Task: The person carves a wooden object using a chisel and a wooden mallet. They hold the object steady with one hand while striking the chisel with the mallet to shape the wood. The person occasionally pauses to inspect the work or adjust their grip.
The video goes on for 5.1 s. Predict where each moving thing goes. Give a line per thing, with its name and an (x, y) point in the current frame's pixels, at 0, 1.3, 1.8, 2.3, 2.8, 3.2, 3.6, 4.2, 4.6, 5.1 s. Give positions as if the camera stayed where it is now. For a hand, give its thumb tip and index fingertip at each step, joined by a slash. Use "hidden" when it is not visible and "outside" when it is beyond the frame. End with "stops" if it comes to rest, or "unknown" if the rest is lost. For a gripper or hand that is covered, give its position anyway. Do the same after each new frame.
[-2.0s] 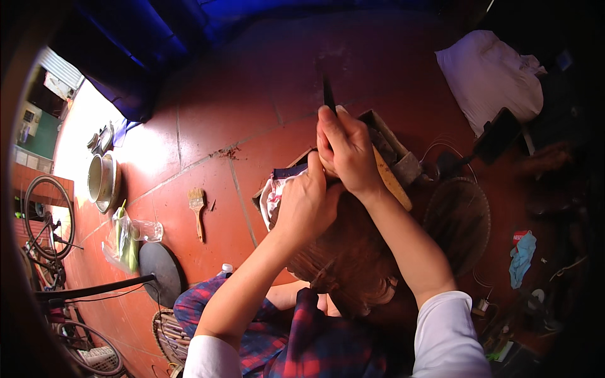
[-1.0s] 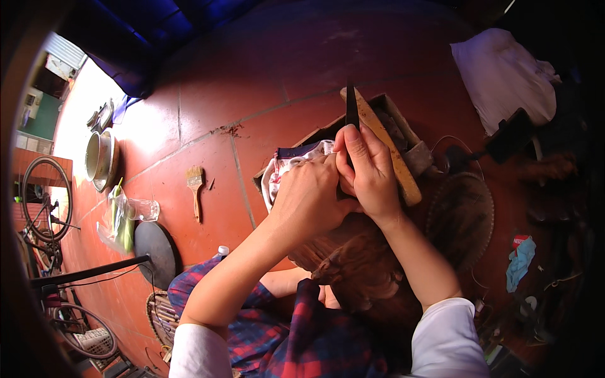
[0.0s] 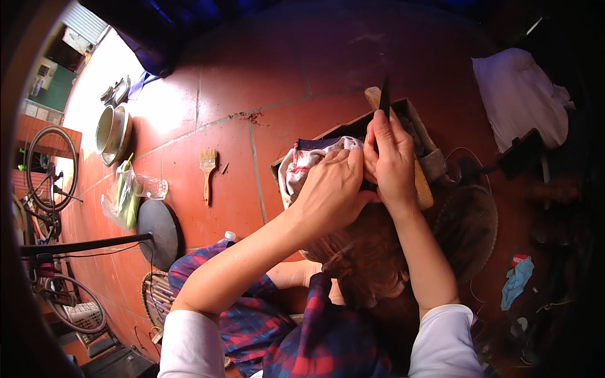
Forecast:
dark flat steel chisel: (385, 106) (383, 74) (386, 49) (373, 62) (340, 70) (319, 54) (321, 54) (369, 77) (379, 103) (368, 62)
left hand: (377, 180)/(364, 153) (369, 156)/(356, 136) (367, 151)/(355, 133) (372, 153)/(355, 135) (368, 152)/(348, 136) (353, 139)/(341, 127) (347, 139)/(338, 122) (362, 170)/(349, 147) (362, 180)/(351, 154) (364, 159)/(349, 135)
right hand: (384, 103)/(375, 132) (378, 72)/(370, 100) (385, 55)/(374, 80) (371, 70)/(365, 99) (343, 75)/(352, 111) (325, 60)/(330, 97) (322, 53)/(322, 92) (359, 87)/(352, 115) (374, 104)/(367, 134) (369, 74)/(360, 104)

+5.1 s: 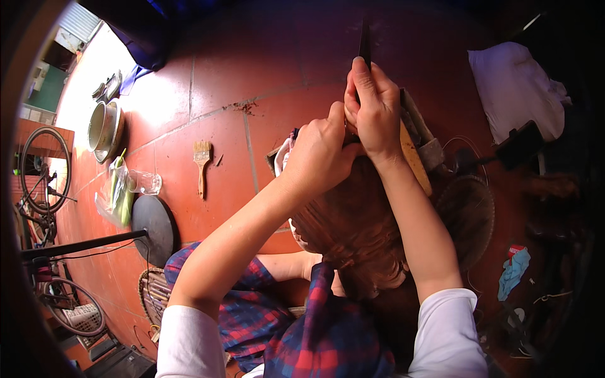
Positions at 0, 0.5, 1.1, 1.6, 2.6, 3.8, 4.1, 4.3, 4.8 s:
dark flat steel chisel: (365, 56) (363, 96) (349, 58) (353, 74) (343, 86) (295, 137) (284, 145) (260, 113) (365, 94)
left hand: (360, 153)/(345, 128) (361, 173)/(347, 149) (352, 151)/(335, 130) (356, 154)/(340, 137) (355, 131)/(341, 122) (328, 181)/(315, 152) (325, 181)/(311, 148) (324, 171)/(312, 149) (359, 173)/(352, 146)
right hand: (366, 68)/(356, 97) (361, 92)/(359, 123) (346, 67)/(345, 96) (348, 71)/(346, 100) (339, 36)/(333, 81) (288, 145)/(302, 144) (279, 143)/(293, 144) (268, 120)/(283, 121) (362, 102)/(349, 121)

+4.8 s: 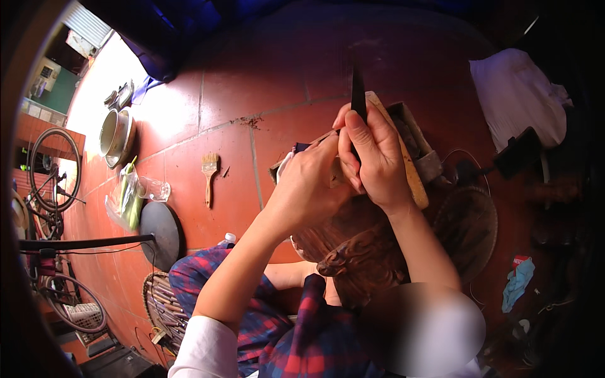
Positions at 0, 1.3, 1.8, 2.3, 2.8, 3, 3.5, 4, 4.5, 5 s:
dark flat steel chisel: (358, 107) (378, 76) (373, 108) (373, 69) (361, 84) (361, 98) (370, 89) (351, 100) (364, 98) (403, 162)
left hand: (354, 182)/(348, 156) (358, 166)/(344, 140) (360, 180)/(347, 153) (361, 159)/(343, 133) (354, 171)/(340, 143) (355, 182)/(341, 152) (357, 179)/(341, 145) (352, 180)/(338, 150) (351, 188)/(337, 147) (254, 203)/(246, 179)
right hand: (352, 114)/(341, 132) (364, 89)/(359, 119) (367, 105)/(363, 133) (364, 80)/(359, 109) (353, 91)/(349, 120) (354, 103)/(344, 129) (357, 99)/(351, 127) (345, 106)/(344, 135) (347, 109)/(342, 137) (389, 177)/(372, 210)

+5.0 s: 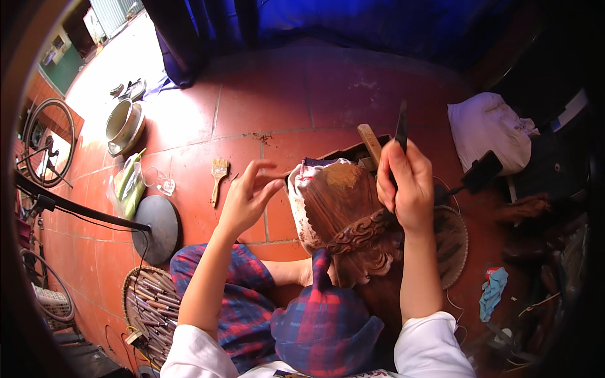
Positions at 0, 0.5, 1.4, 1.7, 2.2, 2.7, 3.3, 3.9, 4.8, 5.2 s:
dark flat steel chisel: (401, 138) (309, 267) (375, 144) (346, 131) (332, 155) (330, 126) (341, 123) (352, 132) (356, 111) (354, 102)
left hand: (286, 185)/(279, 169) (253, 249)/(241, 247) (254, 257)/(246, 254) (280, 226)/(275, 216) (340, 208)/(329, 182) (333, 193)/(322, 168) (334, 183)/(324, 163) (346, 192)/(336, 166) (345, 174)/(334, 152) (346, 168)/(336, 151)
right hand: (395, 144)/(386, 165) (313, 281)/(312, 282) (369, 157)/(350, 167) (341, 136)/(332, 153) (326, 156)/(323, 173) (324, 137)/(322, 157) (335, 129)/(332, 149) (343, 133)/(340, 152) (348, 113)/(343, 133) (352, 105)/(345, 124)

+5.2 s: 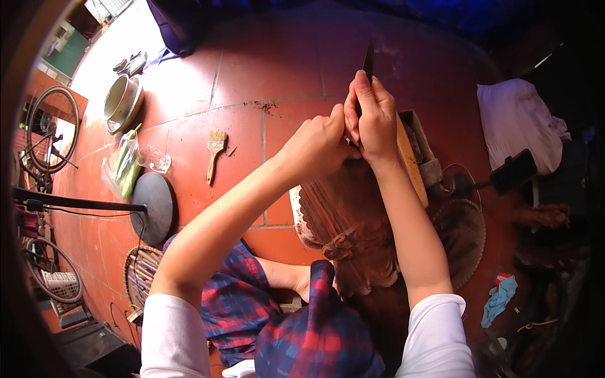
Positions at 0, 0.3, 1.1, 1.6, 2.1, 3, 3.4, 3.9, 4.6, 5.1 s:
dark flat steel chisel: (368, 70) (388, 84) (365, 97) (352, 67) (369, 95) (373, 89) (372, 90) (362, 95) (366, 87) (381, 84)
left hand: (354, 155)/(343, 132) (366, 170)/(357, 151) (361, 165)/(348, 147) (354, 156)/(339, 133) (358, 172)/(348, 144) (361, 169)/(349, 142) (356, 167)/(347, 143) (363, 180)/(352, 158) (365, 167)/(352, 149) (377, 160)/(358, 148)
right hand: (364, 73)/(354, 99) (380, 90)/(366, 111) (367, 92)/(360, 118) (347, 77)/(345, 105) (357, 91)/(354, 119) (371, 85)/(362, 111) (368, 87)/(362, 112) (362, 94)/(356, 121) (359, 86)/(357, 114) (383, 89)/(365, 109)

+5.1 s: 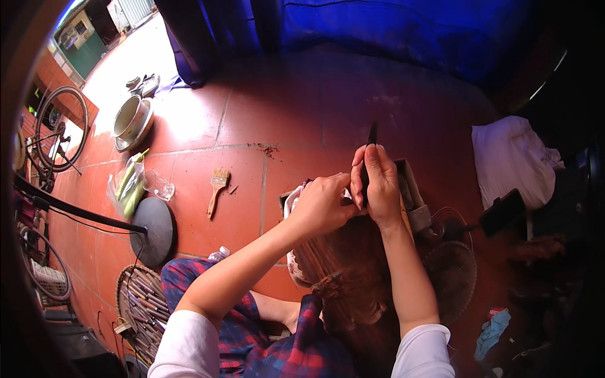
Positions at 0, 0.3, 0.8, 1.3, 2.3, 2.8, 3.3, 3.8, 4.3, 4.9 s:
dark flat steel chisel: (372, 143) (370, 131) (347, 151) (341, 125) (333, 126) (351, 142) (355, 130) (345, 126) (393, 236) hidden
left hand: (365, 211)/(348, 200) (357, 203)/(346, 186) (347, 212)/(337, 198) (345, 198)/(335, 183) (349, 199)/(336, 184) (345, 209)/(338, 189) (344, 207)/(336, 188) (343, 204)/(332, 185) (231, 253)/(220, 239) (222, 257)/(215, 255)
right hand: (371, 148)/(355, 167) (366, 137)/(356, 158) (347, 145)/(342, 171) (343, 133)/(339, 159) (335, 131)/(334, 157) (347, 142)/(343, 166) (353, 132)/(346, 157) (345, 132)/(340, 157) (372, 258)/(384, 250) (358, 254)/(389, 235)

